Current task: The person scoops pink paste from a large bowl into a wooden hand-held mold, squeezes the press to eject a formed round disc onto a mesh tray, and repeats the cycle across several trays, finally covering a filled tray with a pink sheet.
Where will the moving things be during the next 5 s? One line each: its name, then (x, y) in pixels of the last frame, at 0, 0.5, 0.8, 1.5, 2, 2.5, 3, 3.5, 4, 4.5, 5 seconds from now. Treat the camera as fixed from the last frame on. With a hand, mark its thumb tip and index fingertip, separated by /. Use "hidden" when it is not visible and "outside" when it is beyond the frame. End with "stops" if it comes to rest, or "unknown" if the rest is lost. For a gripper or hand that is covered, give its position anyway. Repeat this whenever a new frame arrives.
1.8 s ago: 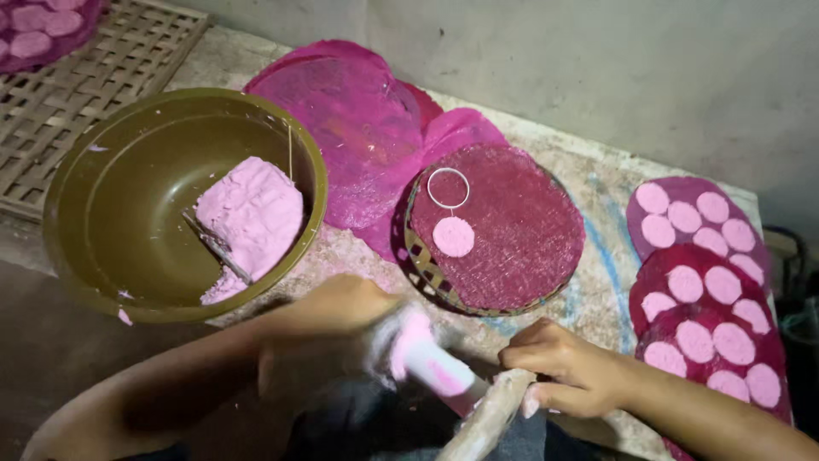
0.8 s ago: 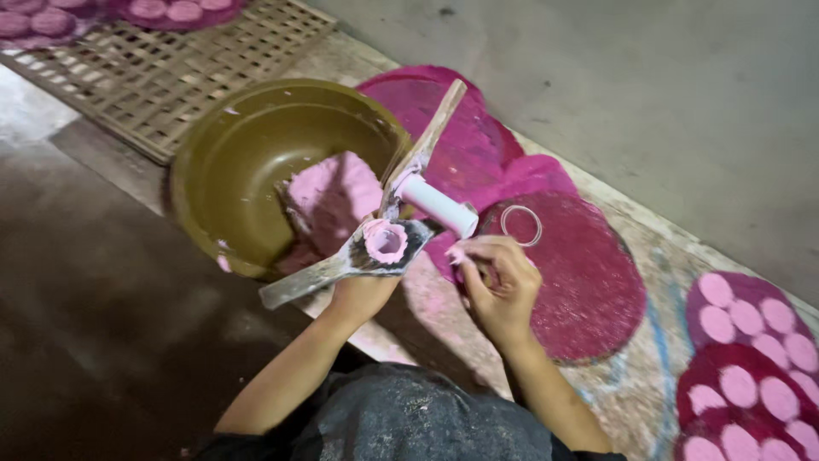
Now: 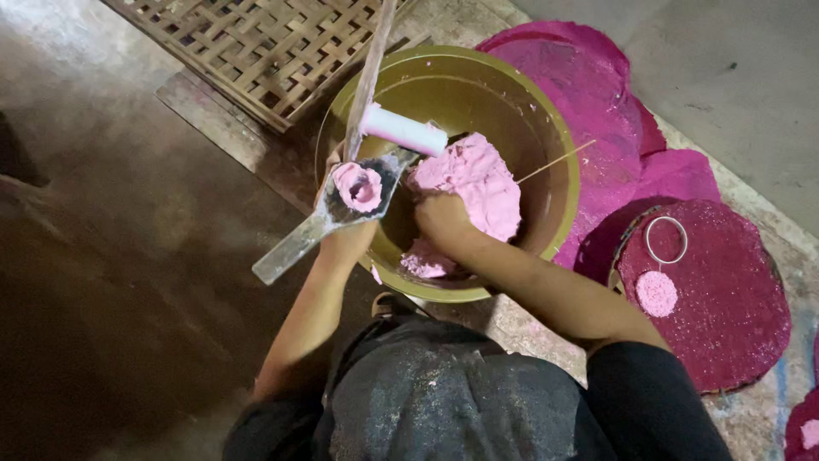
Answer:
wooden hand press with brass barrel: (361, 177) (363, 184) (361, 183) (414, 185) (422, 175) (391, 149) (412, 144) (437, 170) (405, 166) (422, 190) (422, 183)
metal spatula: hidden hidden hidden (517, 222) (488, 186) (499, 161) (500, 184) (517, 190) (489, 179) stops
left hand: (380, 183)/(371, 175) (377, 179)/(362, 158) (377, 178)/(367, 168) (426, 207)/(410, 158) (424, 188)/(419, 151) (415, 166)/(411, 148) (436, 164)/(423, 130) (425, 165)/(416, 120) (415, 191)/(410, 164) (444, 218)/(437, 166) (419, 213)/(422, 151)
right hand: (418, 210)/(421, 207) (431, 196)/(432, 198) (462, 241)/(469, 246) (557, 236)/(535, 225) (526, 192)/(509, 183) (539, 204)/(530, 174) (507, 215)/(498, 190) (532, 195)/(522, 190) (541, 208)/(547, 197) (468, 224)/(466, 205) (472, 216)/(469, 199)

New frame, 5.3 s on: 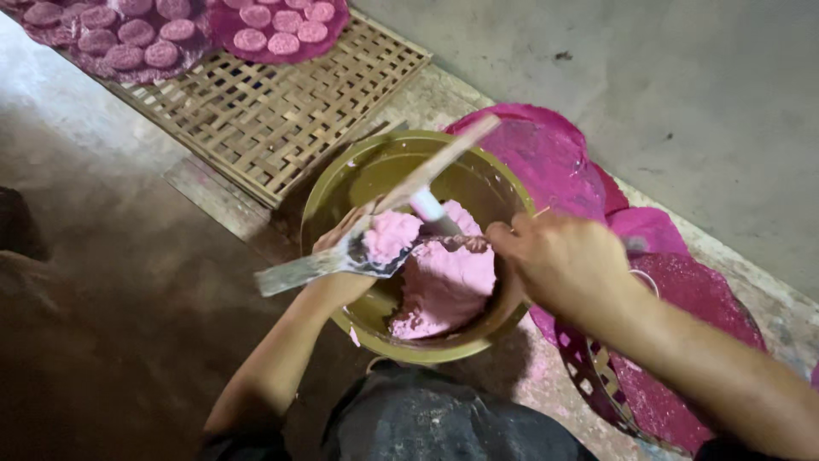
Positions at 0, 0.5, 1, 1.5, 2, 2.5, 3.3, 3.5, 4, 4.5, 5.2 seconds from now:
wooden hand press with brass barrel: (386, 230) (363, 218) (380, 215) (330, 176) (456, 284) (489, 328) outside outside (789, 443) (766, 426) (718, 376)
white ring mold: (642, 287) (642, 287) (642, 287) (642, 287) (642, 287) (642, 287) (642, 287) (642, 287) (653, 339) (681, 348) (681, 348)
round bamboo tray with dark red mesh: (678, 346) (678, 346) (678, 346) (678, 346) (678, 346) (678, 346) (664, 346) (658, 334) (662, 323) (631, 319) (671, 326)
metal spatula: (450, 239) (484, 235) (456, 240) (428, 297) hidden hidden (453, 311) stops
left hand: (388, 249)/(377, 203) (387, 231)/(381, 208) (391, 227)/(379, 191) (350, 202)/(345, 183) (452, 316)/(457, 283) (486, 354)/(498, 318) (596, 292)/(603, 287) (593, 346)/(587, 330) (604, 361)/(614, 300) (560, 316)/(547, 277) (643, 261)/(675, 270)
right hand: (524, 257)/(518, 248) (496, 258)/(477, 234) (466, 265)/(454, 236) (452, 312)/(435, 285) (574, 235)/(523, 195) (553, 386)/(598, 307) outside outside outside/(734, 449) outside/(728, 443) (782, 410)/(710, 432)

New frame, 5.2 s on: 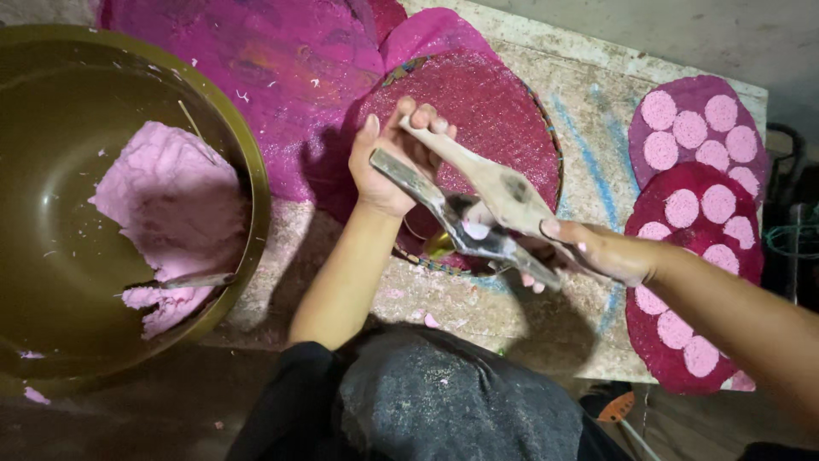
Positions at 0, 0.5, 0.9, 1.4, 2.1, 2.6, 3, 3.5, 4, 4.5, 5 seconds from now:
wooden hand press with brass barrel: (486, 215) (448, 200) (458, 180) (464, 188) (460, 180) (589, 205) (606, 220) (586, 216) (458, 194) (418, 181) (406, 167)
white ring mold: (422, 218) (422, 218) (422, 218) (422, 218) (422, 218) (431, 203) (406, 158) (407, 191) (405, 199) stops
left hand: (364, 117)/(406, 111) (335, 130)/(355, 130) (358, 102)/(375, 109) (364, 114)/(382, 120) (383, 114)/(407, 117) (433, 235)/(414, 147) (363, 164)/(335, 123) (397, 225)/(402, 221) (320, 101)/(372, 116) (298, 119)/(330, 140) (281, 90)/(317, 118)
right hand: (547, 223)/(512, 259) (492, 212)/(503, 261) (494, 201)/(497, 213) (501, 204)/(513, 243) (502, 211)/(490, 221) (618, 259)/(563, 230) (628, 274)/(587, 245) (610, 265)/(561, 234) (506, 194)/(500, 236) (458, 189)/(481, 224) (445, 177)/(453, 186)

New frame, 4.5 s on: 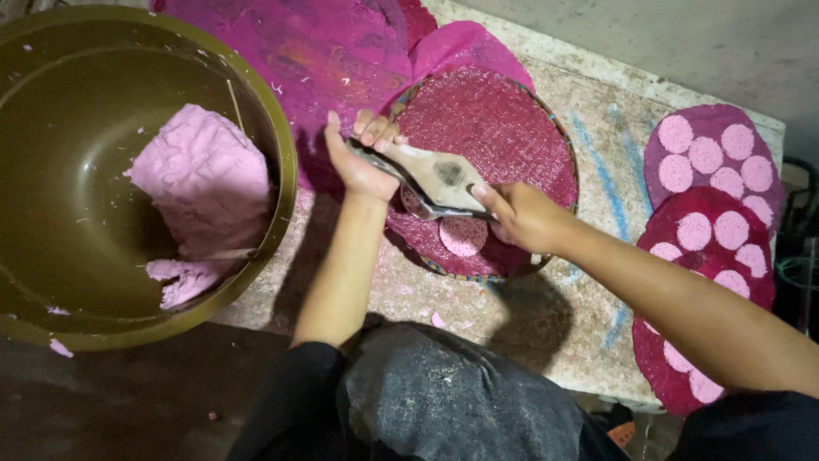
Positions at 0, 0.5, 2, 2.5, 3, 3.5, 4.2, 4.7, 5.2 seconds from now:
wooden hand press with brass barrel: (438, 179) (427, 164) (152, 330) (14, 233) outside (115, 246) (103, 209) (114, 217) (130, 215)
metal spatula: (218, 256) (218, 256) hidden hidden (217, 275) (125, 243) outside (21, 252) hidden
left hand: (328, 112)/(357, 133) (317, 81)/(347, 111) (115, 353)/(156, 310) (69, 255)/(61, 244) (5, 236)/outside (135, 263)/(72, 207) (125, 224)/(115, 200) (125, 233)/(118, 192) (149, 230)/(132, 188)
right hand: (476, 189)/(495, 226) (464, 176)/(470, 188) (316, 326)/(326, 284) (216, 257)/(200, 224) (275, 259)/(247, 260) (204, 230)/(188, 214) (142, 198)/(119, 183) (126, 237)/(110, 225) (150, 237)/(135, 221)

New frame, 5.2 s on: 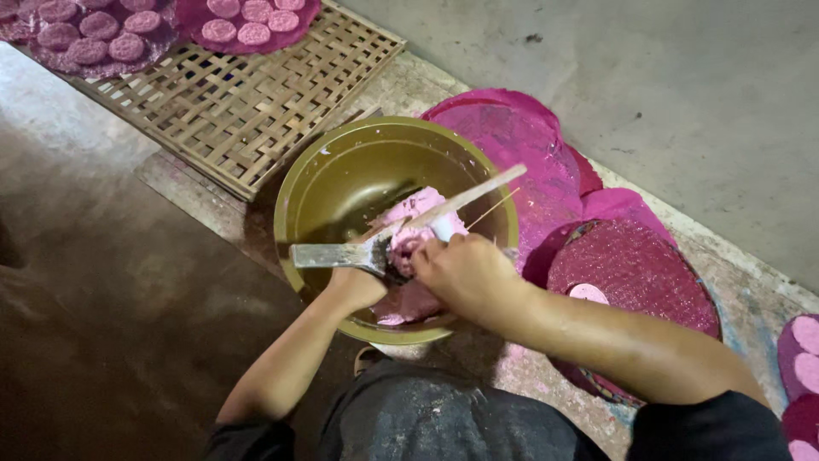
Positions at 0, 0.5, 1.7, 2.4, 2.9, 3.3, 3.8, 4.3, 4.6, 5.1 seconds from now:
wooden hand press with brass barrel: (394, 246) (379, 239) (348, 198) (332, 174) (531, 314) (584, 391) (677, 341) (633, 296) (640, 299) (709, 336)
metal spatula: hidden hidden (419, 273) (430, 272) (434, 278) stops
left hand: (404, 261)/(401, 229) (397, 249)/(389, 202) (360, 222)/(337, 174) (353, 213)/(350, 200) (511, 346)/(519, 305) (570, 404)/(581, 391) (615, 233)/(699, 219) (588, 204)/(602, 218) (596, 204)/(611, 216) (557, 249)/(557, 237)
right hand: (439, 265)/(432, 252) (436, 261)/(431, 243) (439, 293)/(421, 261) (446, 309)/(426, 264) (638, 308)/(645, 234) (615, 420)/(649, 372) (748, 374)/(666, 395) (669, 327)/(646, 367) (674, 329)/(656, 367) (773, 402)/(693, 361)

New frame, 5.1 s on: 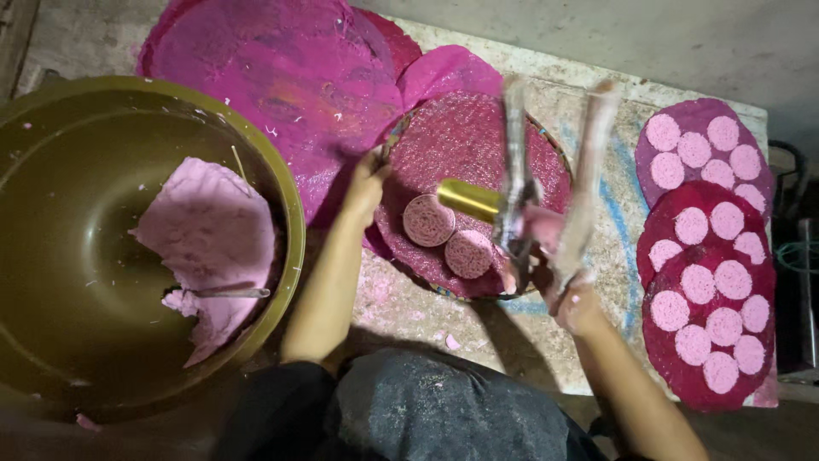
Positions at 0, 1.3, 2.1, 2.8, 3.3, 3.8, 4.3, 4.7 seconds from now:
wooden hand press with brass barrel: (535, 220) (642, 300) (477, 242) (459, 209) (446, 220) (456, 198) (525, 196) (567, 235)
white ring mold: (429, 220) (448, 240) (426, 237) stops
round bamboo tray with dark red mesh: (473, 195) (476, 212) stops
left hand: (390, 159)/(389, 142) (447, 270)/(434, 196) (361, 137)/(409, 145) (365, 140)/(384, 152) (353, 145)/(375, 160) (360, 124)/(384, 140) (413, 229)/(404, 203) (414, 230)/(414, 202)
right hand: (593, 278)/(531, 247) (656, 368)/(591, 306) (527, 244)/(510, 288) (491, 227)/(499, 232) (481, 230)/(489, 255) (488, 216)/(492, 218) (560, 252)/(516, 238) (592, 290)/(546, 260)

